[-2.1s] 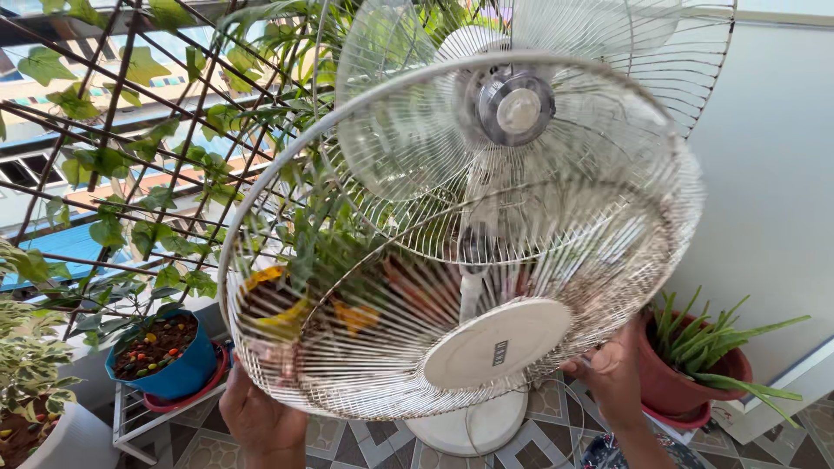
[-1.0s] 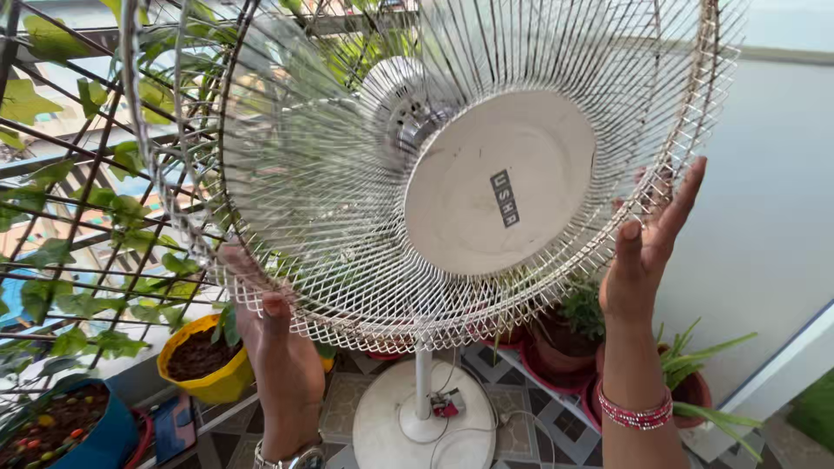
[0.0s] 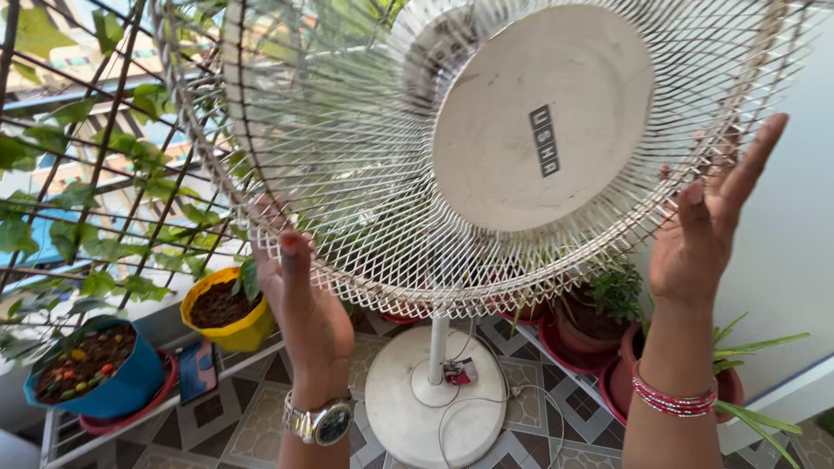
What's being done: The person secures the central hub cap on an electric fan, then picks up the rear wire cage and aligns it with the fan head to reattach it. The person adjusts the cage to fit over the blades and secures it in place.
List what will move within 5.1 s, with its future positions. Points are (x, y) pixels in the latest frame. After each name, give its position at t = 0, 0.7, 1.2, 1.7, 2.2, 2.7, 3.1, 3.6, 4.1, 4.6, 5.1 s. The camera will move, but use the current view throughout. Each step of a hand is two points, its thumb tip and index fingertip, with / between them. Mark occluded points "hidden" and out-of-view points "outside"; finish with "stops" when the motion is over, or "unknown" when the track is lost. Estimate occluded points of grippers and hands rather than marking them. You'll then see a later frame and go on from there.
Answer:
white wire fan cage with USHA badge: (502, 111) (514, 125) (519, 135) (524, 137) (505, 136) (493, 130) (491, 127) (494, 122) (495, 123) (499, 122) (516, 118)
left hand: (292, 240)/(263, 212) (291, 235)/(267, 199) (298, 238)/(277, 201) (310, 239)/(275, 195) (291, 253)/(265, 207) (332, 274)/(305, 209) (331, 269)/(309, 204) (339, 273)/(311, 204) (345, 266)/(313, 205) (352, 267)/(316, 204) (364, 265)/(325, 205)
right hand: (685, 199)/(767, 139) (681, 208)/(749, 153) (687, 199)/(715, 155) (700, 195)/(703, 176) (687, 215)/(761, 156) (686, 207)/(745, 154) (742, 200)/(722, 151) (705, 185)/(694, 154) (698, 189)/(691, 160) (705, 185)/(694, 160) (714, 188)/(699, 175)

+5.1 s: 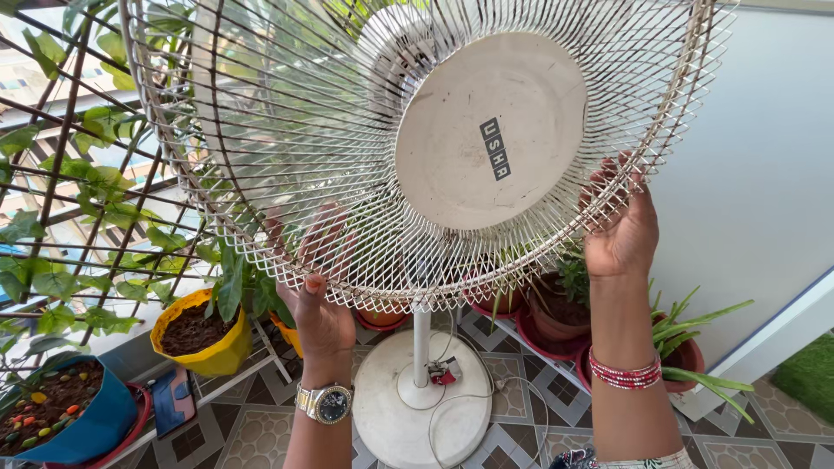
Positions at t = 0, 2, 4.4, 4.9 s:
left hand: (322, 276)/(281, 222) (345, 280)/(299, 227) stops

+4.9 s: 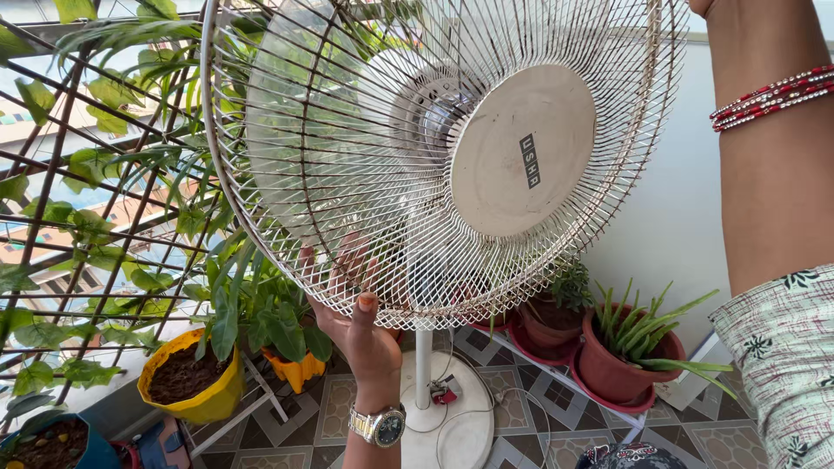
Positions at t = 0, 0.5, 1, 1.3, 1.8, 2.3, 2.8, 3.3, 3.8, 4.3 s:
white wire fan cage with USHA badge: (469, 143) (460, 147) (445, 139) (442, 142) (456, 142) (453, 147) (475, 139) (466, 145) stops
left hand: (368, 294)/(311, 248) (362, 296)/(306, 252) (360, 292)/(300, 254) (359, 296)/(301, 255) (376, 294)/(311, 253) (381, 301)/(305, 285) (374, 302)/(292, 279) (343, 297)/(274, 274) (331, 303)/(274, 271) (338, 295)/(280, 272)

